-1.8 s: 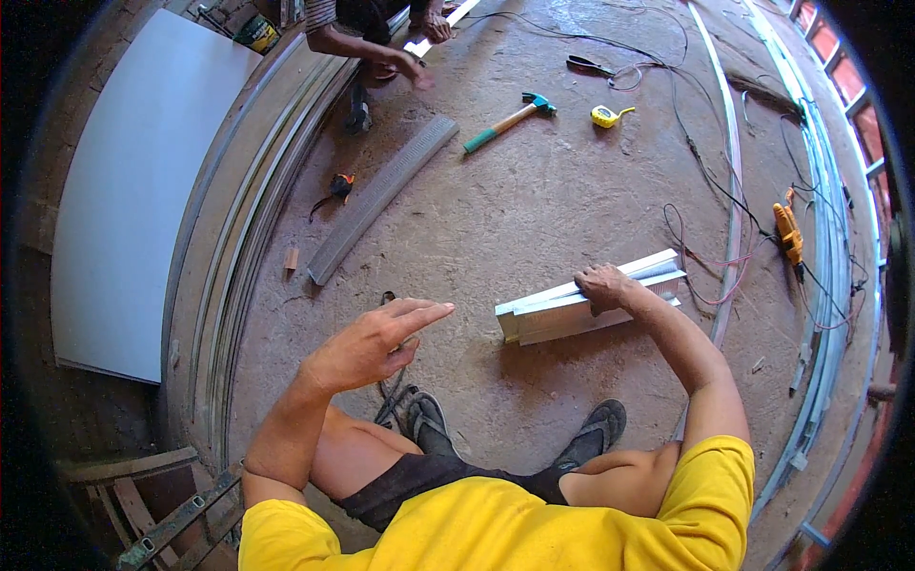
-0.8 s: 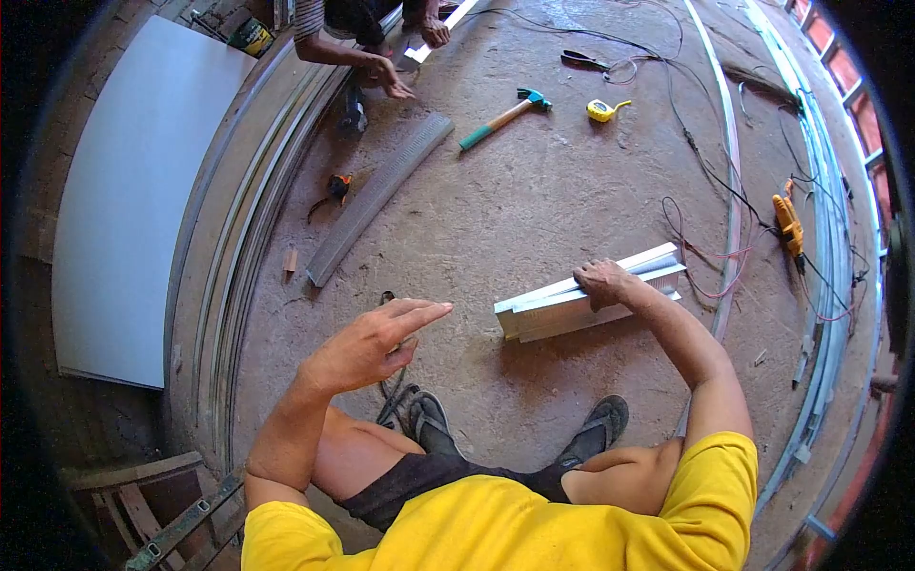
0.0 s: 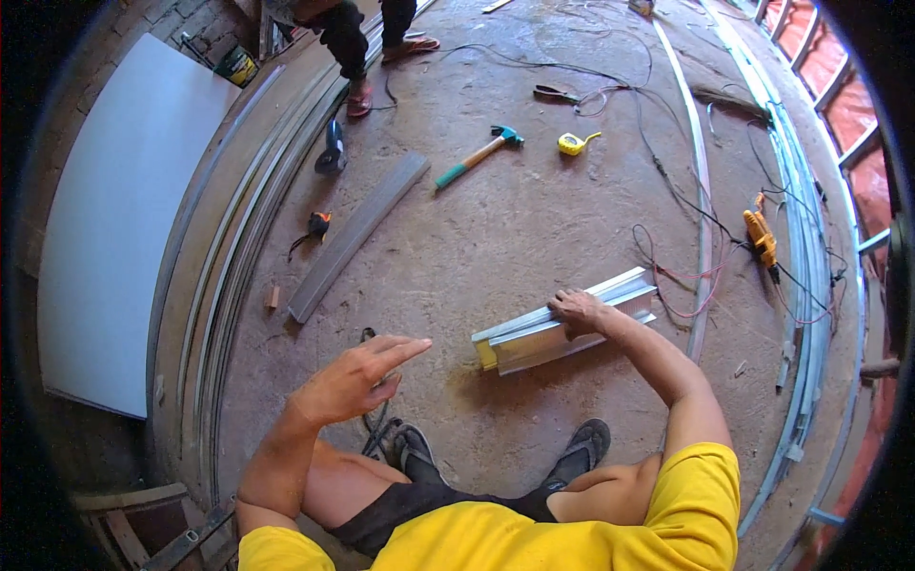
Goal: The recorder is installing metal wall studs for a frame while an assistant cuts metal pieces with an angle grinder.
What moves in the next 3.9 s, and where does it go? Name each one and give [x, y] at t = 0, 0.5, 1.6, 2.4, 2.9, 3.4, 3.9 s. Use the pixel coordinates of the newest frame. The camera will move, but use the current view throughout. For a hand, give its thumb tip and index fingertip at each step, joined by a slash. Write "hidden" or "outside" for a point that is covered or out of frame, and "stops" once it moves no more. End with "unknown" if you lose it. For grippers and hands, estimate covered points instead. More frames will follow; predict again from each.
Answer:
left hand: [393, 380]/[430, 342] [406, 397]/[439, 362] [487, 519]/[502, 490] [310, 383]/[316, 364] [369, 338]/[378, 317] [360, 350]/[370, 326] [371, 512]/[411, 462]
right hand: [569, 336]/[554, 306] [576, 339]/[556, 298] [620, 467]/[611, 432] outside/[752, 549] outside outside unknown

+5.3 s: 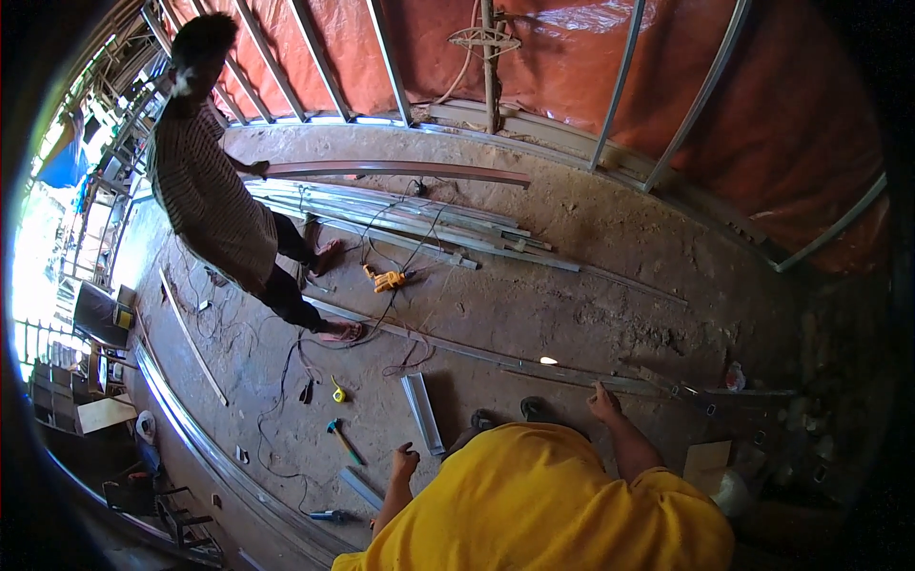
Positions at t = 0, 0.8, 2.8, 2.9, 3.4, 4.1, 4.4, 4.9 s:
left hand: [415, 453]/[411, 442] [409, 449]/[405, 438] [497, 254]/[489, 249] [502, 266]/[493, 265] [546, 222]/[535, 222] [521, 197]/[513, 198] [463, 163]/[455, 165] [521, 179]/[514, 184]
right hand: [587, 401]/[594, 385] [587, 400]/[595, 384] [640, 222]/[640, 218] [629, 201]/[630, 198] [599, 134]/[596, 132] [537, 76]/[535, 69] [514, 62]/[519, 54] [509, 62]/[508, 57]

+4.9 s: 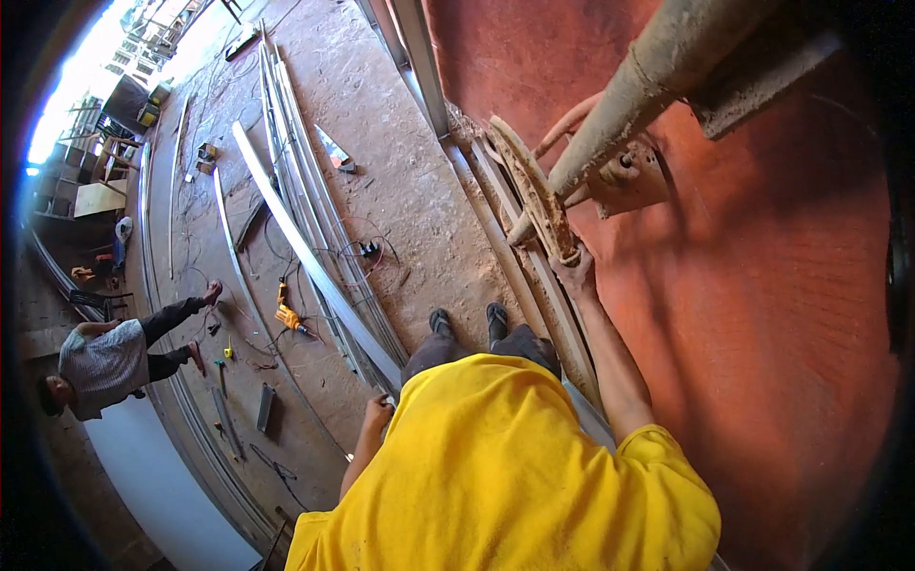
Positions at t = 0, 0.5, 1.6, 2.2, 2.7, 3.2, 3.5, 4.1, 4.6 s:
left hand: [388, 402]/[387, 391] [376, 379]/[370, 362] [401, 431]/[393, 417] [406, 478]/[400, 466] [437, 470]/[431, 458] [410, 474]/[401, 459] [425, 476]/[416, 460] [402, 488]/[395, 473] [387, 503]/[380, 491]
right hand: [550, 257]/[575, 232] [560, 224]/[553, 219] [581, 230]/[580, 222] [555, 402]/[556, 385] [530, 407]/[530, 389] [533, 430]/[534, 417] [529, 433]/[527, 418] [504, 449]/[504, 435] [484, 466]/[485, 451]

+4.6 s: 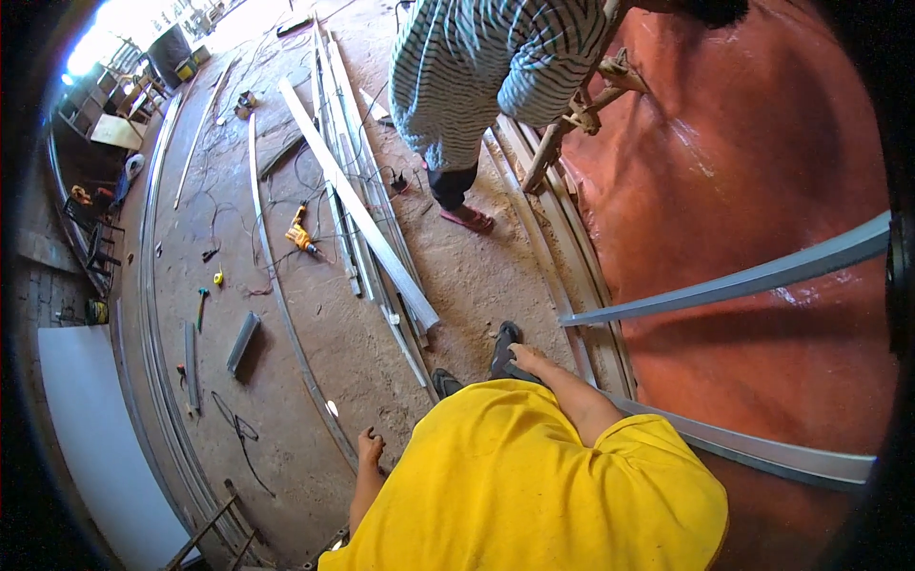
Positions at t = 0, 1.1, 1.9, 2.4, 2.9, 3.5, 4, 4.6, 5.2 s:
left hand: [380, 437]/[372, 424] [376, 417]/[371, 402] [376, 422]/[373, 408] [380, 420]/[375, 404] [385, 426]/[380, 412] stops

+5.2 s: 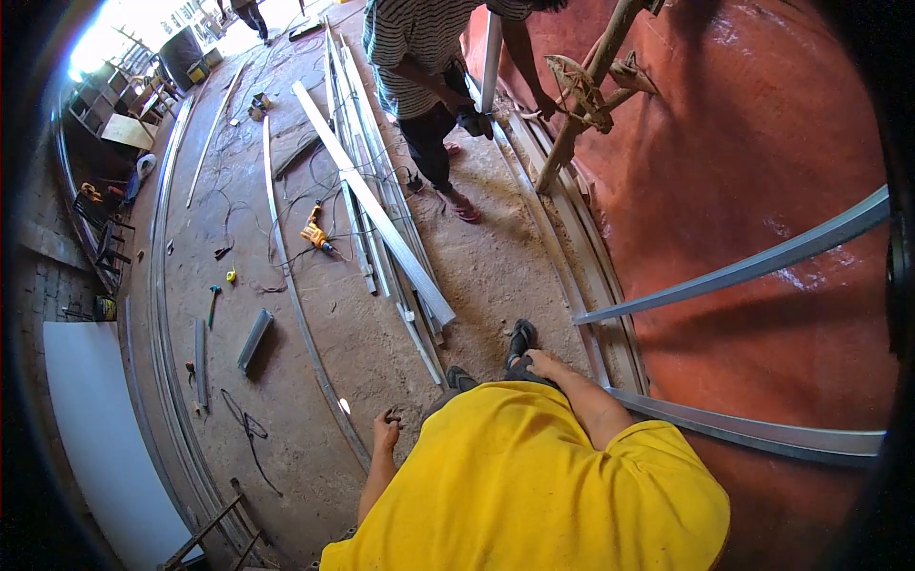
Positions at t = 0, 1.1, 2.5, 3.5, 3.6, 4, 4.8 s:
left hand: [394, 424]/[392, 409] [408, 432]/[404, 416] [273, 440]/[268, 430] [236, 407]/[235, 395] [225, 392]/[225, 377] [209, 397]/[211, 384] [214, 394]/[216, 379]
right hand: [527, 368]/[528, 354] [540, 381]/[539, 367] [347, 376]/[341, 362] [286, 353]/[289, 343] [285, 357]/[288, 350] [271, 383]/[276, 377] [274, 388]/[279, 381]

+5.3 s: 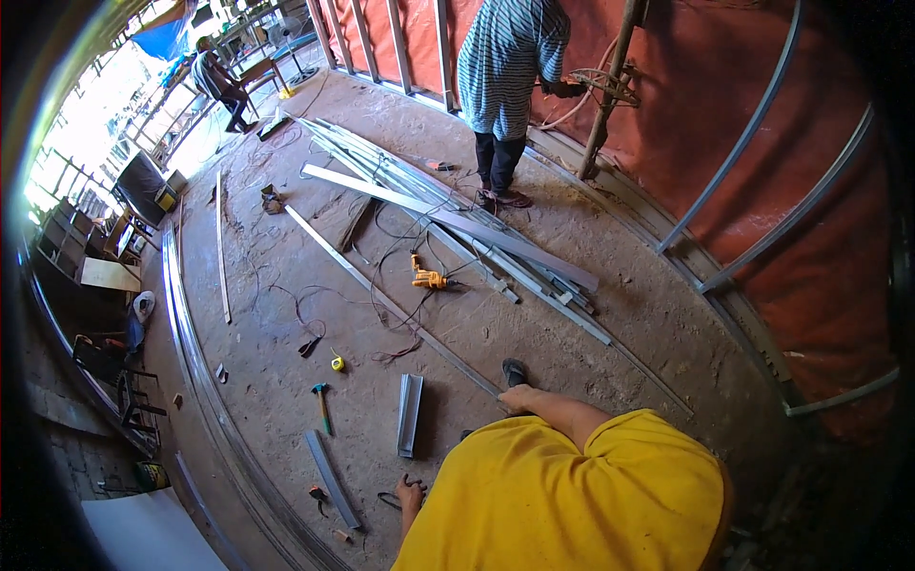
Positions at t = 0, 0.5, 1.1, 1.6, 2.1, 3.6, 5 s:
left hand: [414, 486]/[403, 472] [412, 486]/[401, 472] [422, 487]/[411, 474] [435, 493]/[424, 482] [433, 491]/[420, 480] [432, 490]/[422, 479] [437, 493]/[428, 482]
right hand: [509, 409]/[505, 400] [507, 412]/[505, 401] [514, 412]/[506, 400] [528, 397]/[519, 384] [529, 401]/[520, 388] [524, 408]/[514, 395] [525, 409]/[517, 398]

